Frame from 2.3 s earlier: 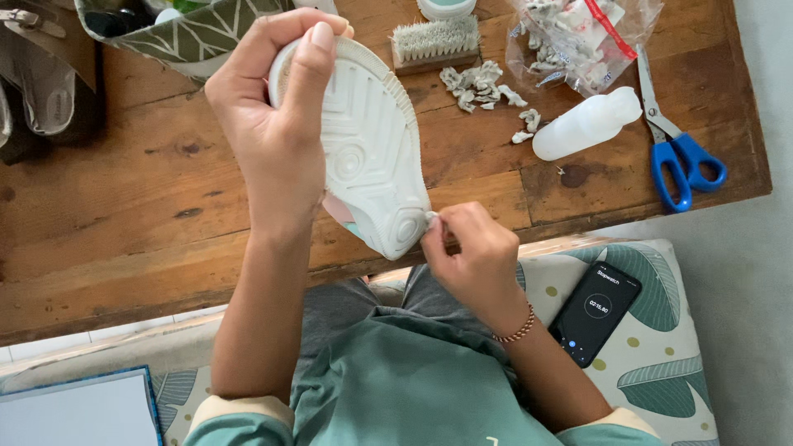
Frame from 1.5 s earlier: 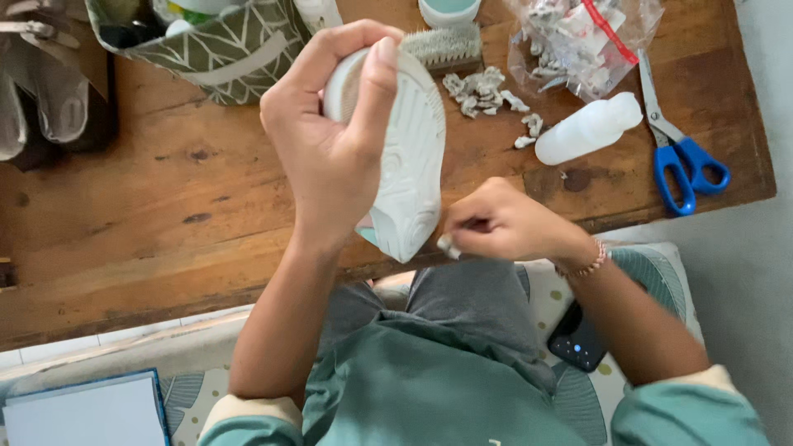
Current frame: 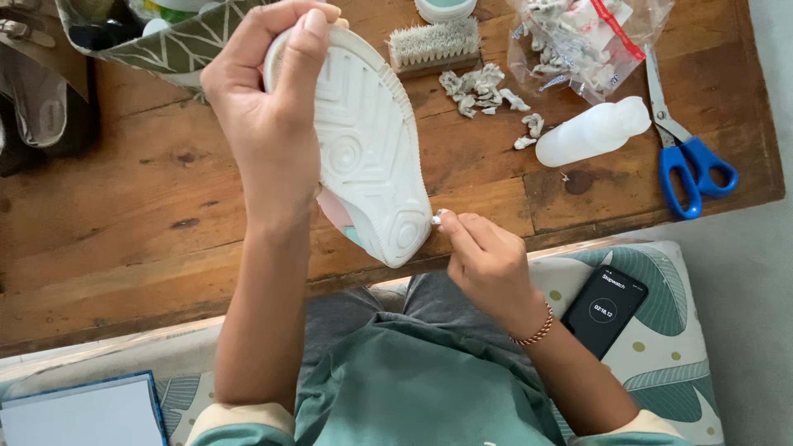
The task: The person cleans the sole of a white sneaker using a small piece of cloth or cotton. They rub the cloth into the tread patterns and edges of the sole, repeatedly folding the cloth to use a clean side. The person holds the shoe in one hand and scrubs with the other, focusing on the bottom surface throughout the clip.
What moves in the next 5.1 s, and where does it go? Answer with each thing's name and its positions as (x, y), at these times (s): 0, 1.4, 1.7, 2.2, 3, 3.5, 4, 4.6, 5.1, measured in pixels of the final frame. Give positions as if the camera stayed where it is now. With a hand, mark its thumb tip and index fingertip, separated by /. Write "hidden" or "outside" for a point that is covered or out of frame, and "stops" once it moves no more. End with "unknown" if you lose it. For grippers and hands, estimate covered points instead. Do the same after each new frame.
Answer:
white-soled pastel sneaker: (359, 149) (355, 161) (363, 166) (361, 170) (370, 174) (371, 177) (372, 173) (361, 182) (379, 203)
small white cotton wad: (439, 219) (437, 221) (434, 219) (432, 217) (434, 223) (447, 232) (432, 234) (423, 255) (410, 272)
left hand: (310, 17)/(336, 23) (312, 37)/(333, 36) (318, 34)/(327, 27) (315, 40)/(334, 41) (336, 41)/(350, 45) (339, 40)/(347, 34) (335, 43)/(344, 37) (313, 76)/(328, 69) (356, 134)/(360, 109)
right hand: (467, 225)/(443, 218) (471, 232)/(442, 218) (445, 233)/(433, 219) (444, 234)/(433, 217) (456, 235)/(441, 222) (455, 233)/(451, 239) (441, 233)/(443, 250) (430, 246)/(450, 274) (414, 260)/(419, 291)

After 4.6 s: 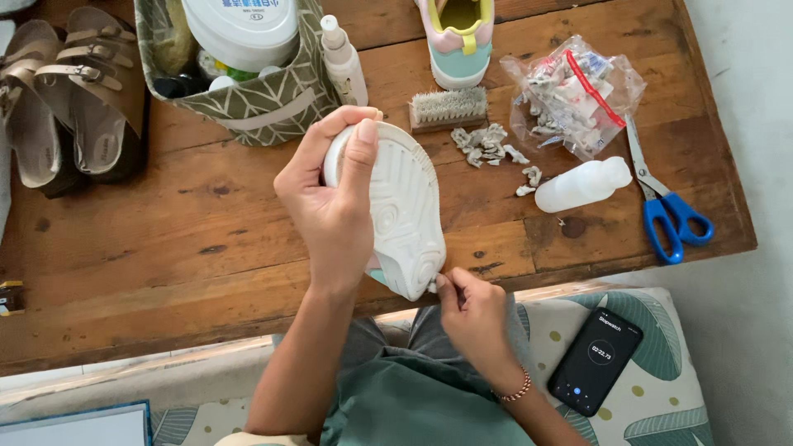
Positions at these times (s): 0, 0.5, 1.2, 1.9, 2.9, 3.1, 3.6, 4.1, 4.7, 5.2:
white-soled pastel sneaker: (396, 211) (415, 226) (414, 227) (419, 227) (407, 198) (399, 187) (394, 177) (402, 175) stops
small white cotton wad: (434, 286) (420, 302) (425, 303) (410, 315) (424, 303) (432, 285) (416, 289) (416, 284) (423, 280) (412, 284)
left hand: (367, 126)/(377, 121) (402, 170)/(403, 152) (392, 171)/(397, 155) (402, 172)/(403, 152) (384, 106)/(394, 105) (382, 80)/(388, 87) (379, 69)/(388, 76) (392, 63)/(392, 89) (395, 66)/(397, 89) (398, 66)/(400, 87)
right hand: (440, 278)/(459, 305) (425, 291)/(429, 321) (436, 298)/(434, 323) (419, 313)/(429, 338) (436, 309)/(429, 316) (440, 288)/(441, 286) (420, 292)/(428, 295) (418, 288)/(434, 288) (426, 282)/(445, 290) (418, 281)/(442, 297)

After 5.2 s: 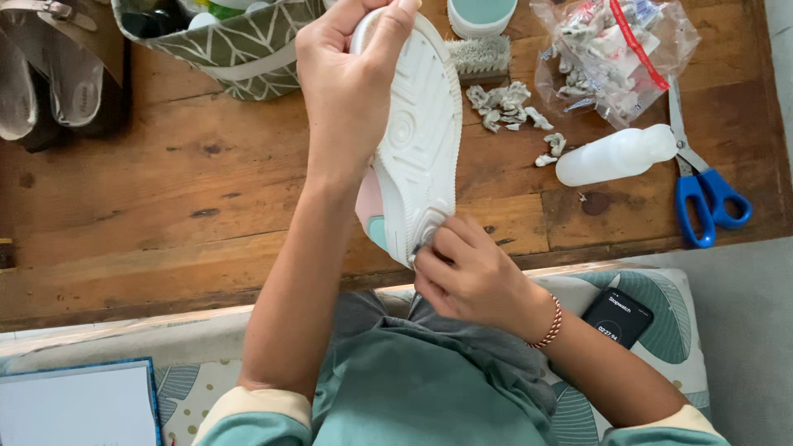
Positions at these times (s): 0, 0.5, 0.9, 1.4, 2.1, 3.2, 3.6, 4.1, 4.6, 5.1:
small white cotton wad: (414, 259) (415, 256) (419, 252) (417, 250) (417, 245) (415, 245) (413, 242) (416, 235) stops
right hand: (420, 256)/(446, 274) (418, 255)/(443, 269) (424, 251)/(445, 264) (424, 249)/(442, 260) (421, 243)/(448, 258) (419, 244)/(439, 253) (419, 239)/(439, 251) (419, 234)/(432, 244) (423, 232)/(434, 239) (415, 233)/(427, 240)

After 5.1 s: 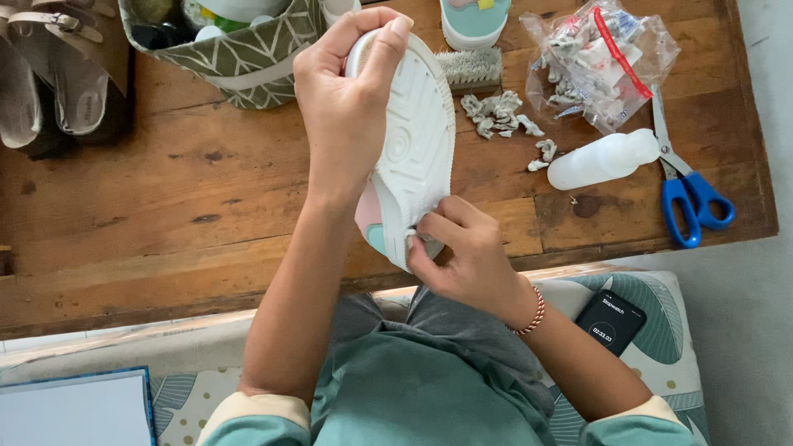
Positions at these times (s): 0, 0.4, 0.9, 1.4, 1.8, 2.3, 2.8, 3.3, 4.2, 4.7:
small white cotton wad: (410, 234) (411, 229) (411, 227) (412, 227) (410, 227) (413, 221) (414, 219) (410, 217) (417, 214) (417, 216)
left hand: (402, 22)/(409, 36) (403, 25)/(409, 40) (401, 25)/(408, 41) (401, 28)/(408, 44) (403, 31)/(410, 44) (404, 28)/(411, 40) (401, 31)/(408, 44) (403, 31)/(410, 43) stops
right hand: (413, 235)/(424, 242) (414, 231)/(425, 238) (414, 230)/(425, 237) (415, 228)/(433, 243) (417, 228)/(426, 237) (416, 223)/(429, 233) (416, 221)/(434, 231) (415, 219)/(427, 231) (419, 215)/(433, 229) (421, 215)/(433, 229)

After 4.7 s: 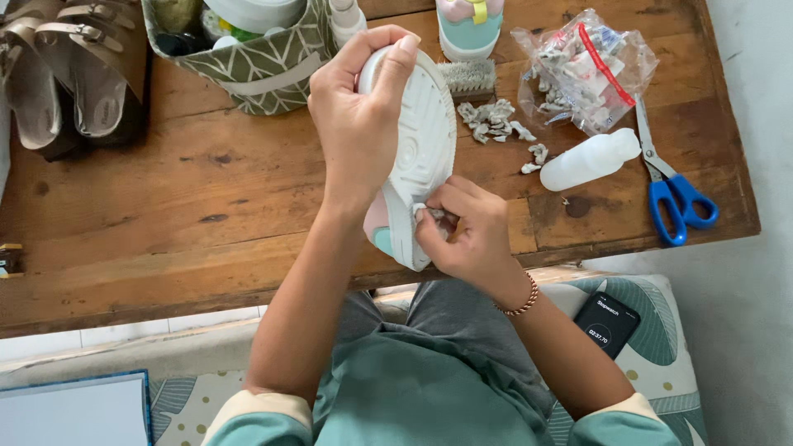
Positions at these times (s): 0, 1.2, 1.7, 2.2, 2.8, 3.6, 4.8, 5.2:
small white cotton wad: (419, 211) (414, 203) (414, 198) (409, 194) (410, 193) (409, 192) (413, 184) (412, 185)
right hand: (423, 210)/(434, 224) (420, 201)/(446, 215) (417, 200)/(445, 212) (419, 190)/(444, 211) (416, 193)/(437, 206) (416, 194)/(430, 202) (417, 183)/(434, 194) (417, 190)/(433, 200)

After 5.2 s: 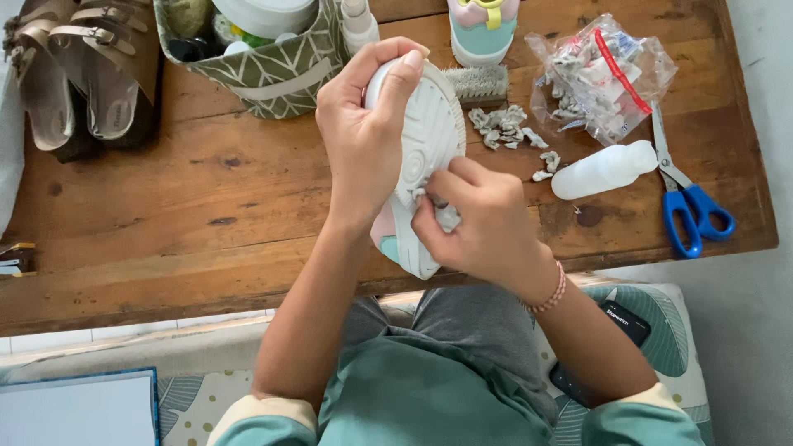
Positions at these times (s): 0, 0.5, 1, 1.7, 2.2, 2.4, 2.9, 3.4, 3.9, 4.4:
small white cotton wad: (420, 193) (423, 200) (427, 211) (417, 219) (418, 214) (413, 214) (422, 209) (422, 207) (420, 206) (414, 202)
left hand: (415, 57)/(423, 66) (433, 70)/(440, 70) (414, 73)/(428, 75) (421, 76)/(432, 78) (411, 78)/(427, 80) (418, 77)/(433, 80) (421, 75)/(433, 80) (420, 78)/(432, 83) (310, 79)/(431, 80) (284, 95)/(424, 83)
right hand: (424, 198)/(441, 208) (426, 210)/(435, 215) (441, 215)/(438, 219) (420, 221)/(444, 238) (423, 213)/(431, 219) (414, 215)/(441, 228) (425, 211)/(442, 215) (426, 206)/(441, 214) (421, 208)/(441, 215) (416, 206)/(435, 213)

